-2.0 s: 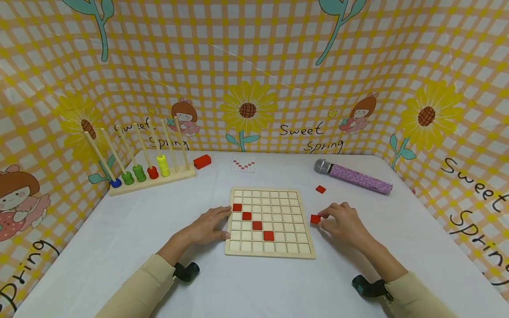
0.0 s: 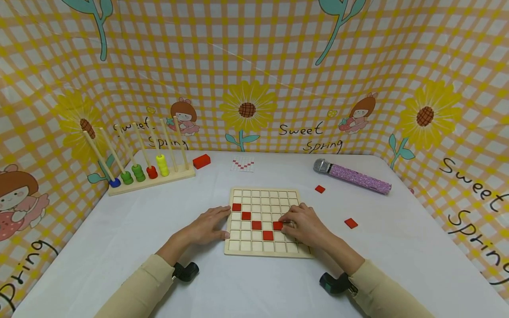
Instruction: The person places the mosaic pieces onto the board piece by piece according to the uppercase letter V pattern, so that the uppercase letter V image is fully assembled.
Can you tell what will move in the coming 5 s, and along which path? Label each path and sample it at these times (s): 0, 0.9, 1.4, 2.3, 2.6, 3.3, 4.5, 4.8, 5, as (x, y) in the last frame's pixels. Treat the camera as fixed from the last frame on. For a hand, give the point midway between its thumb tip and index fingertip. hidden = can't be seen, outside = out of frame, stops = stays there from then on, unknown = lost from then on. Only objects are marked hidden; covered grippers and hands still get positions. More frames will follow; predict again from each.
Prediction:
right hand: (294, 225) (298, 219) (315, 206) (328, 193) (332, 191) (335, 191) (336, 191) (334, 194) (331, 197)

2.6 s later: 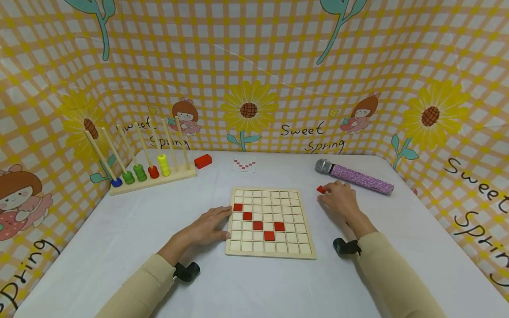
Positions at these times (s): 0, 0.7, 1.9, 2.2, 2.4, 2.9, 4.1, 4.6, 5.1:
red square mosaic tile: (321, 189) (322, 189) (321, 191) (319, 194) (317, 196) (306, 203) (289, 216) stops
right hand: (334, 192) (337, 191) (337, 192) (335, 195) (333, 198) (323, 204) (305, 215) stops

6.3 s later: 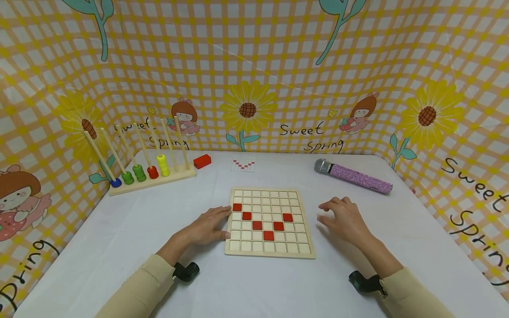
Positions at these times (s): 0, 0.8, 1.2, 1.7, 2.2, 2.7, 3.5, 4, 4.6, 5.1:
red square mosaic tile: (351, 223) (351, 223) (351, 223) (351, 222) (352, 222) (352, 221) (335, 216) (316, 210) (300, 207) (296, 208)
right hand: (331, 212) (353, 219) (359, 221) (362, 223) (366, 223) (367, 223) (349, 217) (332, 210) (316, 206) (312, 207)

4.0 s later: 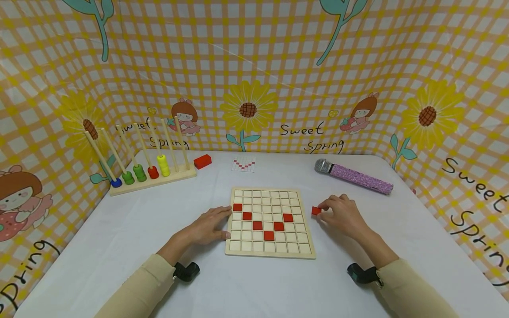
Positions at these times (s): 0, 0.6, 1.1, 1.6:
red square mosaic tile: (317, 210) (301, 207) (297, 208) (296, 209)
right hand: (332, 210) (316, 206) (312, 208) (311, 208)

